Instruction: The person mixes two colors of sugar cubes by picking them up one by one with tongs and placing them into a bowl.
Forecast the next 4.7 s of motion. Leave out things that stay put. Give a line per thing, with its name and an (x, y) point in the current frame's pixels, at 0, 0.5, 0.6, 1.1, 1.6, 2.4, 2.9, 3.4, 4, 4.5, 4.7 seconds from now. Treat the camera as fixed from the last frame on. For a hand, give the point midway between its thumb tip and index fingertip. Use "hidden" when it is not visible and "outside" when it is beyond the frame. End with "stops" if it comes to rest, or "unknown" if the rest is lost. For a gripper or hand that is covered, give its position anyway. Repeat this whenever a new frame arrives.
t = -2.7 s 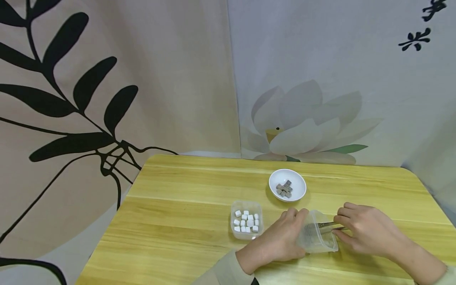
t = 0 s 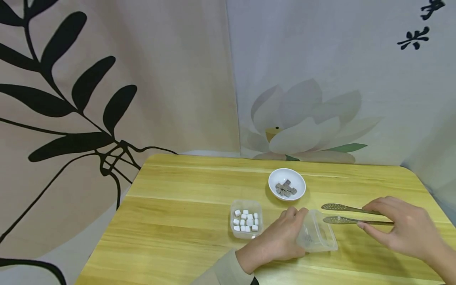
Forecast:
metal tongs: (352, 215) (344, 226) (342, 227) (330, 230) (332, 231) (350, 210) (326, 181) (327, 182) (353, 203) (348, 223) (347, 226)
brown sugar cube: hidden hidden hidden hidden hidden (322, 209) (299, 180) (292, 186) stops
right hand: (358, 218) (341, 228) (338, 229) (333, 233) (332, 233) (354, 216) (328, 185) (328, 185) (357, 208) (349, 226) (344, 228)

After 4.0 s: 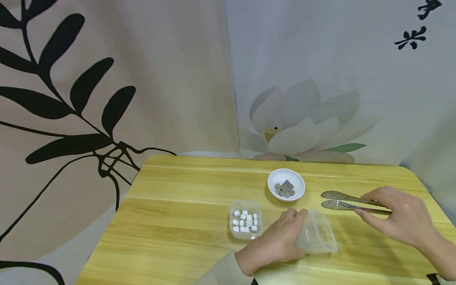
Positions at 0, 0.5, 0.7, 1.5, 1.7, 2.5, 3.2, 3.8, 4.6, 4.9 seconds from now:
metal tongs: (352, 203) (347, 223) (346, 226) (334, 229) (331, 231) (347, 216) (328, 186) (318, 182) (317, 184) (322, 186)
clear plastic container for brown sugar cubes: (317, 233) (317, 233) (317, 234) (318, 233) (318, 234) (317, 233) (320, 235) (327, 235) stops
brown sugar cube: hidden hidden hidden hidden hidden (321, 213) (303, 186) (295, 183) (295, 187) (295, 192)
left hand: (300, 233) (302, 234) (302, 233) (301, 233) (301, 234) (300, 233) (303, 234) (307, 235) (310, 238) (310, 241)
right hand: (356, 208) (348, 226) (343, 228) (331, 231) (330, 232) (353, 218) (334, 191) (321, 183) (319, 187) (324, 188)

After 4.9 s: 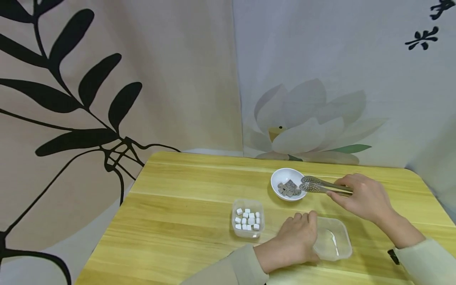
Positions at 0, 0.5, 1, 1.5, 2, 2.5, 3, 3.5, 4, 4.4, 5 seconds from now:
metal tongs: (326, 187) (337, 187) (339, 191) (329, 200) (323, 204) (320, 206) (317, 208) (308, 208) (304, 209) (299, 208) (290, 211)
clear plastic container of white sugar cubes: (248, 219) (248, 219) (248, 219) (248, 219) (248, 219) (250, 219) (253, 219) (258, 217) stops
left hand: (312, 242) (309, 234) (286, 215) (255, 212) (235, 212) (237, 217) (240, 215) (250, 214) stops
right hand: (328, 189) (338, 189) (339, 194) (331, 201) (324, 206) (323, 209) (319, 210) (310, 209) (305, 211) (300, 210) (290, 212)

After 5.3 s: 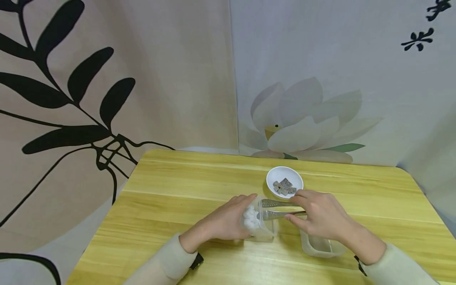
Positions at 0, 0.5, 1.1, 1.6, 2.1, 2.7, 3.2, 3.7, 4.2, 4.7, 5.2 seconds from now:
metal tongs: (282, 209) (272, 210) (268, 210) (285, 206) (308, 183) (311, 181) (304, 189) (289, 204) (276, 213) (269, 217) (269, 218)
right hand: (284, 211) (276, 209) (272, 209) (289, 207) (312, 189) (316, 186) (307, 195) (292, 205) (278, 212) (272, 216) (273, 216)

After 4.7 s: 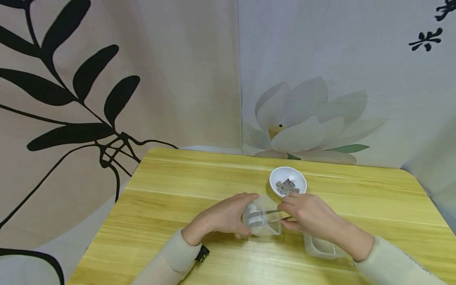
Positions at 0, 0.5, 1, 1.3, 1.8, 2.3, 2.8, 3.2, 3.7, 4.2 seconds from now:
metal tongs: (271, 217) (272, 218) (283, 212) (295, 203) (311, 185) (310, 188) (297, 203) (282, 211) (273, 212) (274, 212)
white sugar cube: hidden hidden (261, 212) (270, 203) (288, 182) (287, 186) (286, 191) (285, 194) stops
right hand: (275, 216) (276, 216) (290, 212) (300, 205) (314, 188) (316, 193) (300, 205) (287, 211) (280, 212) (281, 213)

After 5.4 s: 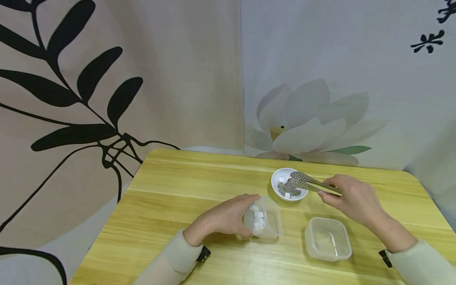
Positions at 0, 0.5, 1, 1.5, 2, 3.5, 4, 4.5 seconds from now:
metal tongs: (313, 184) (303, 198) (290, 211) (274, 209) (273, 209) (307, 192) (315, 189) (299, 205)
white sugar cube: hidden hidden hidden hidden hidden (280, 186) (285, 186) (290, 185)
right hand: (317, 191) (305, 202) (292, 212) (282, 210) (281, 210) (312, 197) (319, 193) (303, 207)

